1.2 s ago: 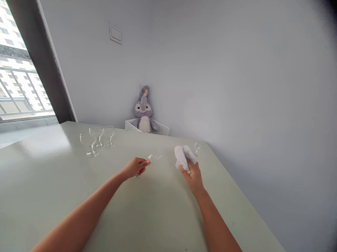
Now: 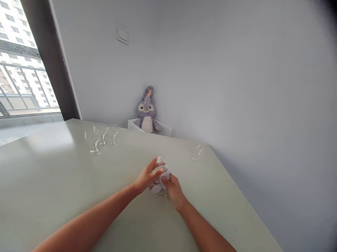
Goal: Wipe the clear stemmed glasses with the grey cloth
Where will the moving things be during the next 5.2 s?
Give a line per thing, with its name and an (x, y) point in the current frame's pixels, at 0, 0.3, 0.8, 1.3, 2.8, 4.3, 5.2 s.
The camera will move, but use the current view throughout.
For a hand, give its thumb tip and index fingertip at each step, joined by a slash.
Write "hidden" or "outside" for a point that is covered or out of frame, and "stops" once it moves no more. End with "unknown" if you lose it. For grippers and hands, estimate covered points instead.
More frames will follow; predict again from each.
grey cloth: (160, 182) (173, 168) (166, 179) (157, 197) (157, 197) (155, 197) (162, 183)
clear stemmed glass: (162, 172) (152, 165) (157, 168) (159, 167) (190, 149) stops
clear stemmed glass: (113, 134) (113, 134) (113, 134) (113, 134) (113, 134) (129, 139) (157, 164)
left hand: (162, 168)/(162, 159) (155, 159)/(151, 156) (164, 171)/(153, 159) (162, 171)/(152, 157) (159, 173)/(158, 165) (119, 136)/(127, 141) (160, 161)/(160, 158)
right hand: (162, 175)/(159, 177) (170, 172)/(167, 169) (164, 172)/(162, 170) (163, 171)/(163, 166) (186, 156)/(187, 155) (159, 185)/(162, 185) (167, 177)/(164, 168)

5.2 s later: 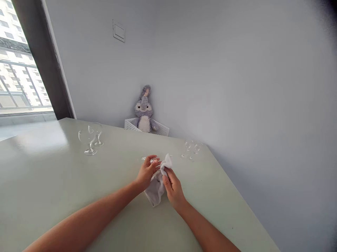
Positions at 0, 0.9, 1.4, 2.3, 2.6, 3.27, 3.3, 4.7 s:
grey cloth: (158, 183) (165, 188) (165, 186) (165, 189) (162, 188) (172, 188) (173, 187) (167, 183)
clear stemmed glass: (153, 164) (161, 167) (164, 167) (165, 168) (164, 170) (165, 175) (165, 175) (171, 166)
left hand: (157, 160)/(157, 158) (165, 172)/(169, 163) (165, 166)/(169, 161) (165, 166)/(169, 162) (164, 164)/(169, 163) (162, 177)/(155, 181) (161, 177)/(154, 181) (166, 177)/(165, 160)
right hand: (164, 177)/(161, 168) (175, 170)/(166, 169) (170, 172)/(167, 171) (170, 173)/(165, 169) (164, 181)/(164, 181) (174, 183)/(173, 184) (175, 181)/(173, 182) (177, 168)/(167, 167)

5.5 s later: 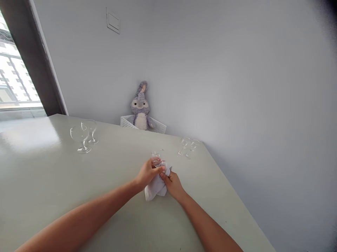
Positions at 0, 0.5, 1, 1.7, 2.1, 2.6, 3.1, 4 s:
grey cloth: (157, 185) (162, 173) (158, 179) (143, 203) (143, 203) (143, 203) (144, 201) hidden
clear stemmed glass: (157, 160) (149, 158) (151, 151) (160, 154) (173, 144) stops
clear stemmed glass: (81, 139) (81, 139) (81, 139) (81, 139) (81, 139) (81, 139) (81, 139) (121, 144)
left hand: (165, 167)/(162, 159) (156, 154)/(154, 156) (154, 151)/(156, 152) (162, 164)/(158, 151) (152, 160)/(153, 159) (150, 159)/(151, 160) (118, 149)/(110, 148) (127, 148)/(118, 139)
right hand: (162, 173)/(159, 177) (166, 176)/(161, 172) (163, 173)/(160, 172) (157, 162)/(156, 165) (168, 150)/(168, 154) (172, 152)/(171, 153) (149, 178)/(157, 186) unknown

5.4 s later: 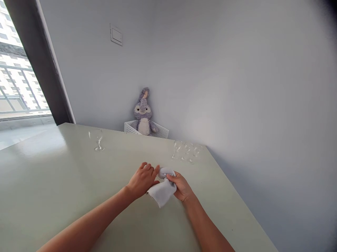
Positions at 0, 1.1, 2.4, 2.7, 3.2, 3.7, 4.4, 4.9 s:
grey cloth: (163, 189) (176, 166) (156, 194) (156, 184) (164, 172) (152, 185) (164, 181) (154, 197)
clear stemmed glass: (162, 174) (153, 171) (157, 171) (153, 175) (145, 168) (151, 168) (157, 167) (159, 154)
left hand: (160, 180)/(159, 170) (154, 172)/(154, 180) (159, 173)/(159, 165) (157, 172)/(154, 166) (149, 163)/(147, 164) (152, 166)/(155, 168) (163, 170)/(154, 156) (163, 158)/(157, 147)
right hand: (166, 176)/(163, 175) (177, 172)/(170, 165) (159, 178)/(155, 178) (157, 181)/(156, 178) (158, 188)/(156, 176) (156, 193)/(149, 192) (172, 169)/(166, 168) (157, 180)/(156, 181)

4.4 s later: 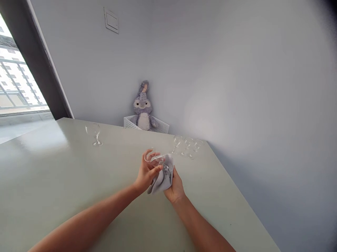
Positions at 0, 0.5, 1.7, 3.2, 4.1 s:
grey cloth: (163, 176) (152, 191) (152, 191) (160, 178) (165, 181)
clear stemmed glass: (155, 162) (158, 149) (167, 144) stops
clear stemmed glass: (94, 134) (94, 134) (94, 134) (153, 165) (155, 175)
left hand: (161, 165)/(153, 151) (162, 153)/(155, 142) (118, 143)/(101, 140) (152, 168)/(156, 159) (160, 173)/(161, 174)
right hand: (171, 164)/(164, 163) (155, 175)/(155, 176) (155, 177)/(153, 177) (159, 175)/(154, 179) (165, 176)/(163, 175)

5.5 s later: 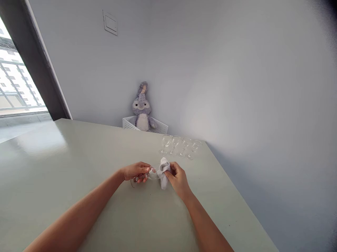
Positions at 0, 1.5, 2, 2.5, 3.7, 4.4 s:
grey cloth: (164, 172) (159, 174) (156, 187) (159, 204) (154, 173) (163, 155)
clear stemmed glass: (149, 174) (158, 167) (154, 178) (159, 188) (151, 169) (150, 165)
left hand: (150, 169)/(154, 174) (153, 168)/(158, 160) (149, 180)/(140, 184) (153, 195)/(160, 180) (142, 169)/(145, 169) (144, 165)/(148, 172)
right hand: (167, 170)/(166, 169) (165, 169)/(163, 166) (152, 191)/(149, 179) (163, 197)/(159, 193) (153, 182)/(148, 171) (169, 164)/(156, 163)

